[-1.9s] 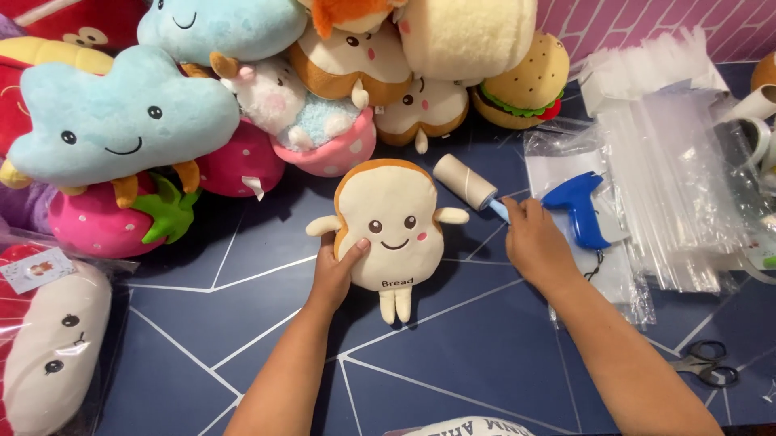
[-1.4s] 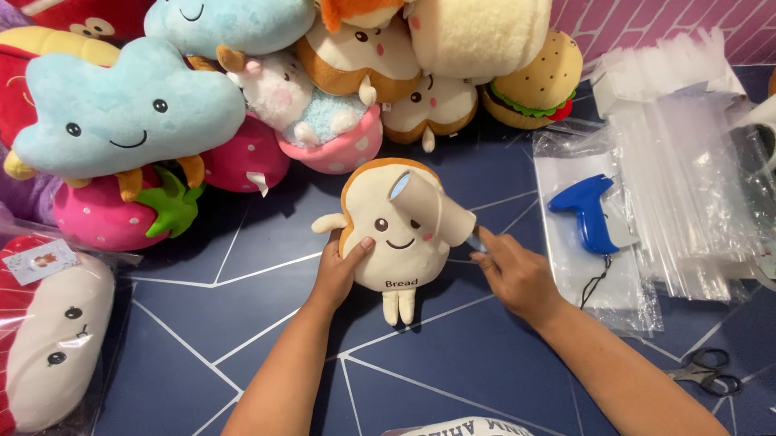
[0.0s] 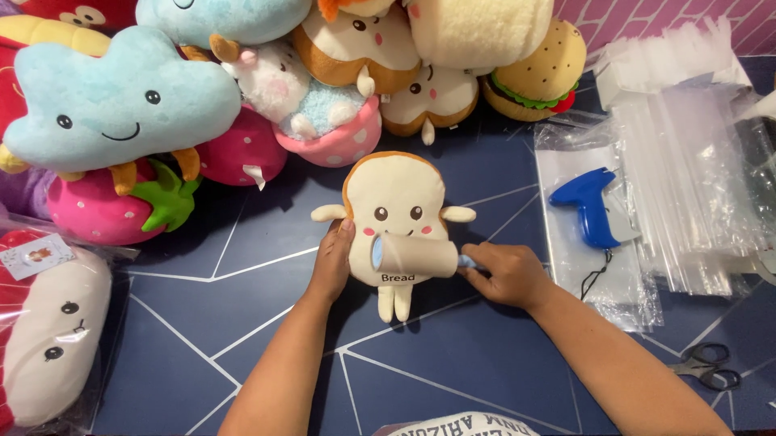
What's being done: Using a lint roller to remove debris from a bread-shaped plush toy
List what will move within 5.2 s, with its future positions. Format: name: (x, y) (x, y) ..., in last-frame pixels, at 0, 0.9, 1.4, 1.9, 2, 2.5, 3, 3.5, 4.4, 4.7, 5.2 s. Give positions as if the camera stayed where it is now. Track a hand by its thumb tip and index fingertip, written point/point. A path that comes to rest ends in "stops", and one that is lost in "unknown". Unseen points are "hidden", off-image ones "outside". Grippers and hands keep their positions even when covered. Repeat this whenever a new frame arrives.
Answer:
lint roller with blue handle: (428, 257) (434, 260) (449, 227) (434, 247) (431, 250) (424, 249) (415, 252) (417, 247) (410, 247) (402, 266) (433, 223)
left hand: (347, 216)/(362, 209) (348, 217)/(366, 212) (351, 220)/(367, 215) (349, 225)/(359, 216) (350, 227)/(357, 216) (371, 240)/(363, 221) (374, 245)/(366, 223) (367, 236)/(360, 219) (345, 217)/(350, 201) stops
right hand: (460, 265)/(462, 253) (464, 270)/(466, 256) (471, 251)/(483, 246) (466, 260)/(467, 245) (467, 261)/(466, 244) (463, 266)/(462, 243) (453, 271)/(452, 247) (456, 266)/(459, 249) (450, 268)/(448, 250) (445, 275)/(440, 256) (464, 252)/(469, 244)

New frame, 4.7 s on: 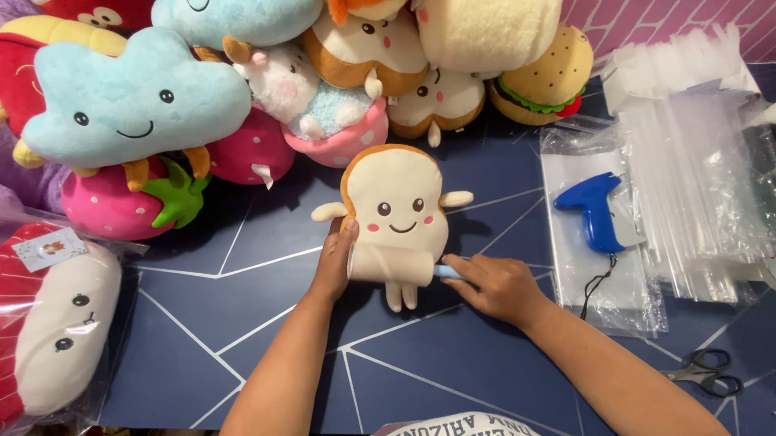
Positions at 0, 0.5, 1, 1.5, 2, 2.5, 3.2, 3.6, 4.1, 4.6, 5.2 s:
bread-slice plush toy: (394, 213) (393, 212) (378, 206) (371, 201) (382, 204) (413, 224) (410, 225) (411, 224) (402, 221) (391, 218) (390, 216)
lint roller with blue handle: (406, 266) (438, 225) (442, 225) (431, 248) (475, 212) (480, 201) (478, 217) (505, 196) (468, 200) (411, 279) (433, 251)
left hand: (351, 218)/(356, 200) (350, 214)/(358, 203) (331, 212)/(342, 203) (323, 213)/(334, 202) (335, 216)/(340, 202) (375, 231)/(370, 217) (374, 230)/(369, 215) (367, 228)/(367, 214) (357, 226)/(356, 210) (344, 224)/(346, 209) (343, 222)/(347, 211)
right hand: (449, 276)/(445, 258) (468, 254)/(474, 246) (471, 254)/(475, 246) (463, 257)/(468, 253) (468, 258)/(478, 259) (445, 275)/(471, 260) (447, 259)/(466, 262) (467, 248)/(481, 254) (493, 242)/(481, 255) (454, 278)/(454, 268) (471, 254)/(467, 240)

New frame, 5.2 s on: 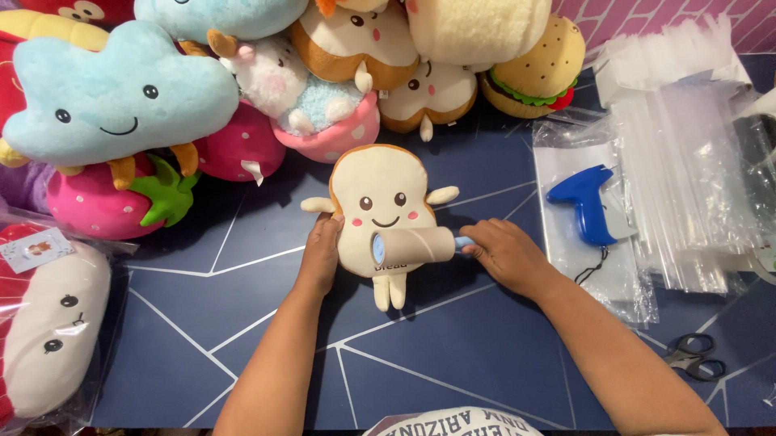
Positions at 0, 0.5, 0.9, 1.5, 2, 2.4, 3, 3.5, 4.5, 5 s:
lint roller with blue handle: (426, 246) (428, 270) (433, 226) (429, 235) (427, 235) (410, 249) (388, 283) (416, 234) (409, 242) (406, 250)
left hand: (336, 217)/(339, 206) (337, 216)/(339, 201) (358, 227)/(340, 206) (355, 221)/(343, 204) (337, 212)/(348, 203) (336, 216)/(347, 199) (344, 213)/(350, 193) (388, 258)/(354, 194) (377, 253)/(354, 212) (373, 252)/(346, 210)
right hand: (464, 248)/(460, 235) (465, 259)/(461, 242) (467, 241)/(464, 226) (464, 244)/(460, 230) (463, 250)/(462, 233) (452, 263)/(447, 240) (437, 289)/(429, 266) (455, 253)/(455, 232) (445, 261)/(450, 241) (444, 266)/(451, 250)

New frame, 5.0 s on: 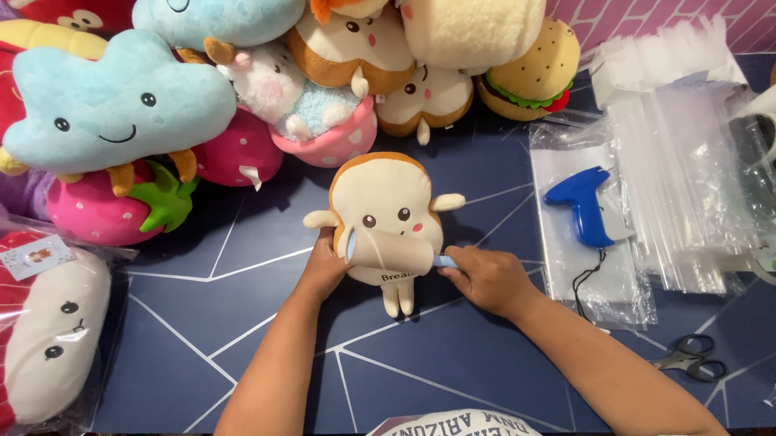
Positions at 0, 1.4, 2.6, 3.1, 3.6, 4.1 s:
lint roller with blue handle: (405, 253) (416, 256) (426, 242) (427, 229) (394, 277) (391, 279)
left hand: (372, 256)/(345, 214) (348, 229)/(342, 203) (340, 238)/(334, 207) (344, 241)/(338, 210) (317, 209)/(336, 206) (330, 213)/(335, 200)
right hand: (443, 269)/(450, 253) (456, 257)/(455, 245) (461, 249)/(458, 233) (462, 251)/(460, 234) (436, 282)/(438, 262) (432, 284)/(438, 263)

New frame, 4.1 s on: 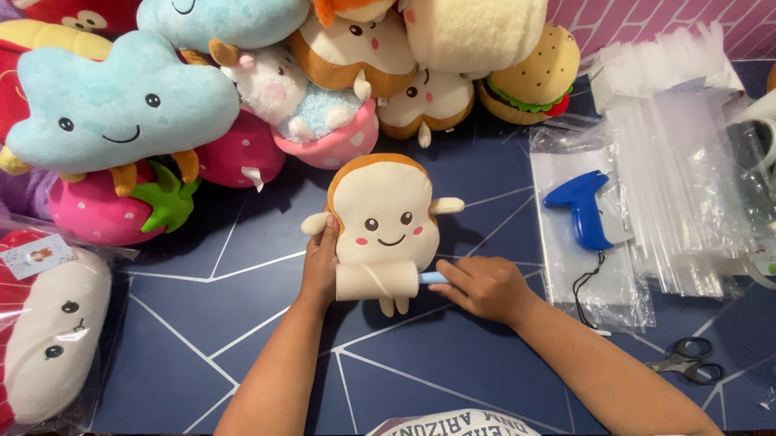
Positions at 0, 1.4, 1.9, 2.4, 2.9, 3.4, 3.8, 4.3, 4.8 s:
bread-slice plush toy: (382, 219) (396, 224) (398, 227) (396, 225) (392, 222) (417, 256) (408, 289) (388, 276) (389, 257)
lint roller with blue handle: (393, 280) (410, 258) (417, 260) (423, 249) (420, 247) (489, 176) (462, 188) (431, 220) (426, 216)
left hand: (332, 214)/(337, 201) (344, 221)/(347, 195) (349, 224)/(351, 196) (347, 222)/(347, 194) (342, 222)/(344, 193) (356, 271)/(370, 249) (357, 251)/(359, 247) (353, 228)/(367, 234) (359, 235)/(349, 205)
right hand: (434, 285)/(439, 265) (448, 271)/(457, 254) (455, 271)/(461, 257) (457, 265)/(460, 252) (454, 261)/(460, 252) (488, 232)/(481, 231) (446, 270)/(469, 252) (436, 278)/(455, 251) (456, 250)/(461, 239)

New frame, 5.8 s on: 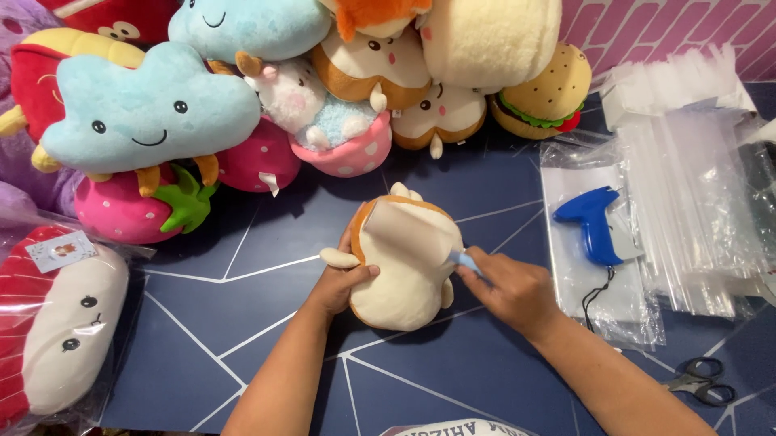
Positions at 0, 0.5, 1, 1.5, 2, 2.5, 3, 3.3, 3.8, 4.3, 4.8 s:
bread-slice plush toy: (401, 264) (400, 260) (384, 246) (383, 244) (382, 244) (389, 244) (393, 245) (392, 244) (385, 243) (387, 242) (396, 244)
lint roller with blue handle: (422, 241) (411, 256) (412, 257) (415, 285) (421, 288) (415, 261) (401, 282) (410, 262) (453, 212) (440, 230) (418, 254)
left hand: (381, 268)/(365, 213) (376, 264)/(361, 209) (356, 247)/(347, 211) (353, 245)/(347, 206) (356, 240)/(349, 204) (357, 230)/(340, 195) (358, 231)/(340, 198) (352, 230)/(337, 199) (350, 229)/(337, 196) (352, 238)/(332, 197) (363, 250)/(340, 199)
right hand: (461, 268)/(468, 253) (454, 277)/(459, 261) (449, 278)/(458, 267) (451, 288)/(470, 281) (454, 288)/(474, 277) (453, 282)/(479, 273) (439, 298)/(466, 284) (446, 283)/(473, 275) (473, 249)/(496, 261) (468, 263)/(491, 268) (453, 276)/(477, 277)

